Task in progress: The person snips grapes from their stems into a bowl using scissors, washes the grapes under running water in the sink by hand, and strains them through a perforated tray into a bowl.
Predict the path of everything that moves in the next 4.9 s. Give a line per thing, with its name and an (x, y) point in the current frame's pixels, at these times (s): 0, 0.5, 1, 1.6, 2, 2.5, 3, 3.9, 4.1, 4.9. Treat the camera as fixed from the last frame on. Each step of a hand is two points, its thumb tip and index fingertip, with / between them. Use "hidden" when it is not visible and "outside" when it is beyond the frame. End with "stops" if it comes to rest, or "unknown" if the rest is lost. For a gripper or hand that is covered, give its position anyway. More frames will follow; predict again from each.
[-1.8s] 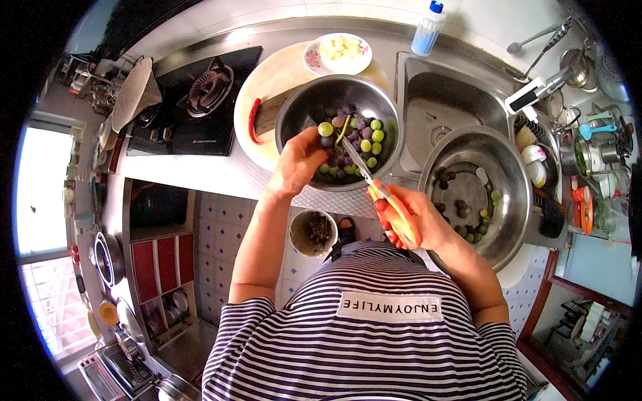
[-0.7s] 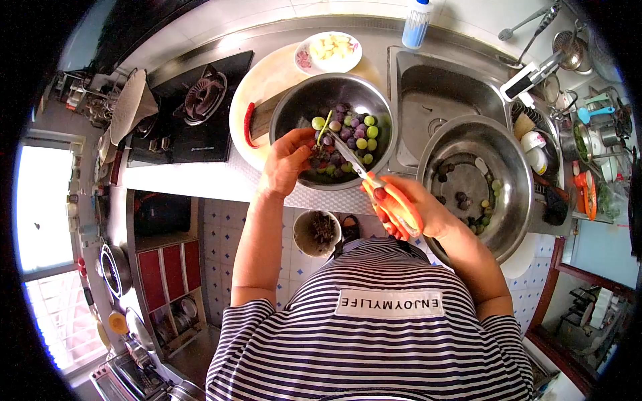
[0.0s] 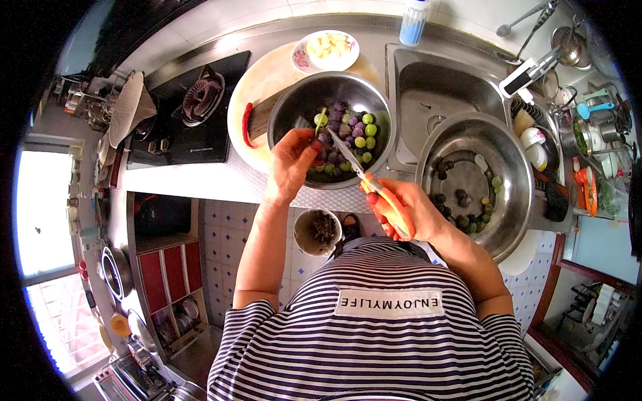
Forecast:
orange-handled scissors: (373, 186) (377, 184) (377, 180) (366, 183) (364, 185) (364, 183) (373, 188) (359, 185) (359, 186) (378, 185)
grape bunch with green stem: (319, 135) (320, 134) (320, 133) (320, 132) (321, 135) (325, 135) (313, 125) (307, 126) (309, 128) (289, 139)
left hand: (318, 145)/(317, 136) (308, 143)/(313, 132) (310, 141)/(317, 137) (306, 142)/(317, 138) (312, 145)/(321, 135) (314, 146)/(321, 136) (299, 128)/(306, 125) (309, 138)/(307, 137) (314, 140)/(311, 138) (278, 154)/(281, 152)
right hand: (375, 199)/(363, 194) (385, 193)/(377, 197) (379, 192)/(372, 191) (369, 205)/(380, 177) (368, 207)/(377, 188) (369, 196)/(366, 188) (380, 209)/(373, 195) (376, 179)/(345, 198) (375, 180)/(347, 196) (390, 187)/(369, 196)

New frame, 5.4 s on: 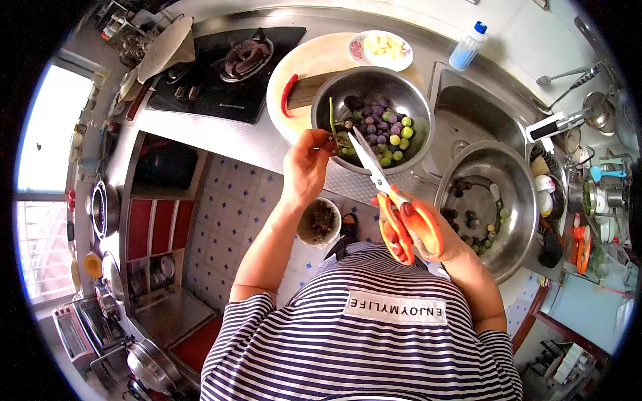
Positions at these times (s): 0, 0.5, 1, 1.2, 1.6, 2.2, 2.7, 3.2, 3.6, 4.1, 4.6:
orange-handled scissors: (389, 194) (396, 190) (429, 188) (456, 191) (531, 250) (515, 270) (521, 265) (515, 273) (522, 252) (485, 186) (410, 158)
grape bunch with green stem: (337, 138) (354, 140) (293, 213) hidden hidden hidden hidden hidden hidden hidden hidden
small cluster of purple grapes: (471, 220) (471, 220) (471, 220) (471, 220) (471, 220) (471, 220) (471, 220) (486, 217) (500, 214) (444, 192) (342, 202)
left hand: (327, 147)/(330, 136) (340, 154)/(346, 142) (289, 223)/(290, 216) (297, 225)/(293, 220) (443, 223)/(448, 220) (460, 198)/(469, 195) (409, 137)/(412, 130) (478, 225)/(486, 228) (508, 213)/(514, 206) (442, 179)/(453, 183) (327, 185)/(340, 193)
right hand: (409, 198)/(376, 204) (410, 195)/(384, 202) (439, 189)/(419, 190) (473, 193)/(446, 188) (539, 256)/(529, 239) (521, 275)/(512, 264) (531, 267)/(519, 255) (520, 276)/(511, 267) (524, 257)/(516, 245) (477, 206)/(476, 183) (400, 191)/(407, 162)

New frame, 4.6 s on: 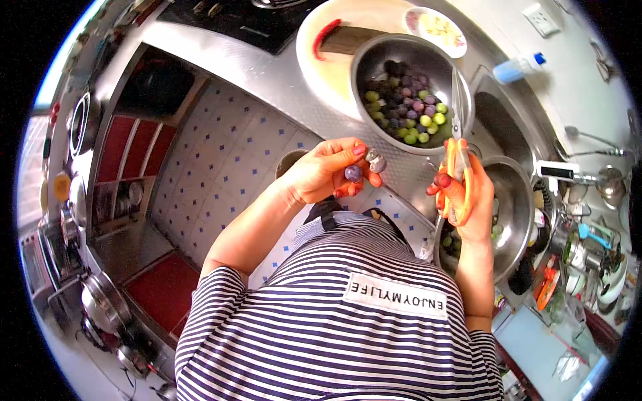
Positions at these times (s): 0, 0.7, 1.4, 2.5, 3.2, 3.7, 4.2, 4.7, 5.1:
orange-handled scissors: (457, 148) (343, 136) (303, 141) (496, 286) (494, 285) (505, 273) (502, 295) (494, 296) (495, 294)
small cluster of purple grapes: (364, 166) (323, 184) (291, 187) hidden hidden hidden hidden hidden hidden
handful of dark grapes: hidden hidden hidden (451, 227) (475, 217) (435, 118) hidden hidden hidden
left hand: (360, 143)/(370, 157) (312, 160)/(321, 185) (282, 178)/(285, 192) (458, 231)/(473, 230) (494, 225)/(494, 223) (462, 127)/(464, 122) (489, 247)/(503, 249) (483, 247)/(487, 256) (492, 236)/(501, 239)
right hand: (440, 178)/(449, 150) (337, 174)/(345, 136) (303, 166)/(306, 137) (487, 289)/(494, 280) (486, 290)/(490, 281) (501, 278)/(500, 266) (499, 298)/(499, 290) (489, 297)/(492, 291) (490, 294)/(494, 288)

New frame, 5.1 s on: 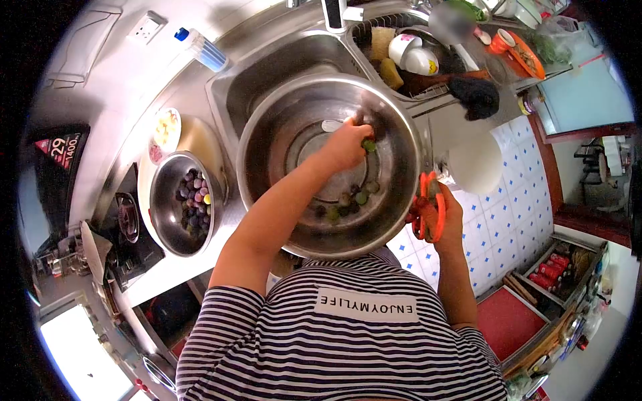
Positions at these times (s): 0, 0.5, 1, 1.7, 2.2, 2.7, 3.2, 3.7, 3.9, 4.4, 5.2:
orange-handled scissors: (430, 185) (429, 184) (429, 191) (428, 192) (416, 191) (416, 206) (424, 204) (433, 195) (426, 193) stops
handful of green grapes: (367, 143) (176, 200) hidden hidden hidden hidden hidden hidden hidden hidden hidden
handful of mixed grapes: (365, 190) (365, 190) (366, 194) (295, 165) hidden hidden hidden hidden hidden hidden hidden
handful of dark grapes: hidden hidden hidden (345, 212) (345, 212) (357, 210) (316, 193) hidden hidden hidden hidden
left hand: (361, 146)/(372, 133) (179, 207)/(172, 188) (349, 207)/(367, 189) (292, 185)/(293, 161) (222, 209)/(213, 189) (350, 220)/(363, 213) (315, 204)/(322, 186) (180, 203)/(172, 190) (287, 167)/(296, 148) (353, 188)/(364, 173) (360, 219)/(366, 204)
right hand: (418, 199)/(423, 181) (423, 190)/(419, 185) (418, 200)/(422, 186) (415, 206)/(420, 188) (403, 206)/(407, 189) (403, 220)/(408, 200) (408, 218)/(411, 202) (419, 199)/(435, 183) (411, 201)/(427, 183) (413, 201)/(427, 182) (409, 195)/(418, 180)

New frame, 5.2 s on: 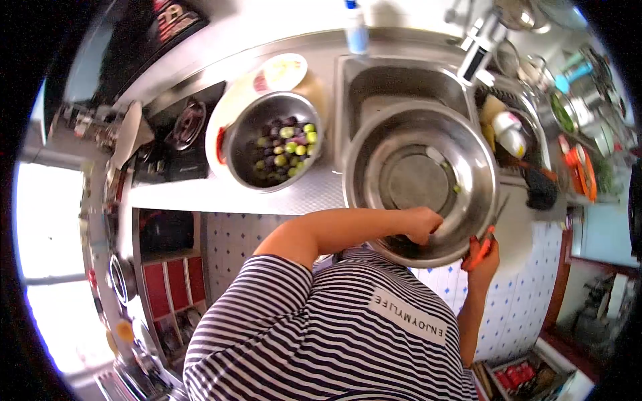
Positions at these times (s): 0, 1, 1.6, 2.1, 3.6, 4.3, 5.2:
orange-handled scissors: (488, 239) (490, 236) (493, 232) (494, 230) (551, 356) (578, 303) (557, 288)
large steel basin: (420, 182) (418, 185) (423, 182) (424, 182) (557, 293) (570, 250) (546, 230)
left hand: (422, 240)/(432, 230) (458, 196)/(469, 187) (342, 126)/(344, 113) (386, 214)/(381, 221) (554, 300)/(550, 303) (570, 257)/(567, 259) (543, 238)/(539, 239)
right hand: (475, 237)/(484, 230) (473, 239)/(485, 231) (478, 233)/(485, 225) (478, 234)/(484, 227) (553, 354)/(549, 354) (578, 303)/(577, 302) (559, 288)/(557, 287)

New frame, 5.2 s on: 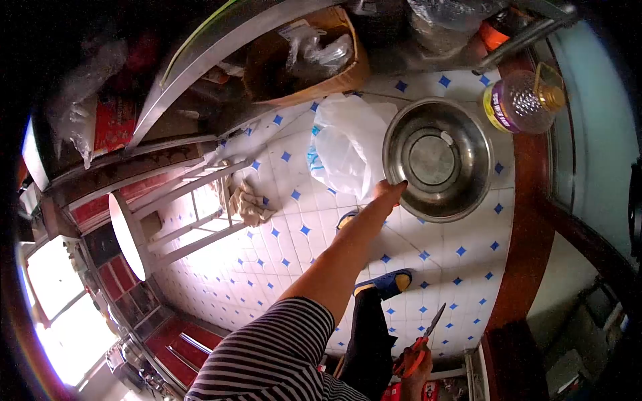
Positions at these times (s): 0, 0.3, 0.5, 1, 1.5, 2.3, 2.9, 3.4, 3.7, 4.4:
orange-handled scissors: (421, 345) (416, 334) (408, 326) (373, 239) (177, 144) (406, 348) hidden hidden hidden hidden
white plastic bag: (348, 143) (348, 143) (346, 142) (317, 206) (156, 130) (243, 31) hidden hidden hidden hidden
left hand: (405, 186)/(397, 187) (375, 169)/(360, 146) (349, 170)/(310, 150) (325, 234)/(325, 193) (279, 158)/(285, 142) (280, 92)/(263, 76) (218, 336)/(220, 339) (200, 384)/(204, 383) outside (157, 359)/(159, 356)
right hand: (427, 346)/(421, 341) (417, 340)/(412, 335) (413, 335)/(405, 330) (395, 253)/(405, 238) (360, 188)/(358, 185) (400, 311)/(410, 302) unknown

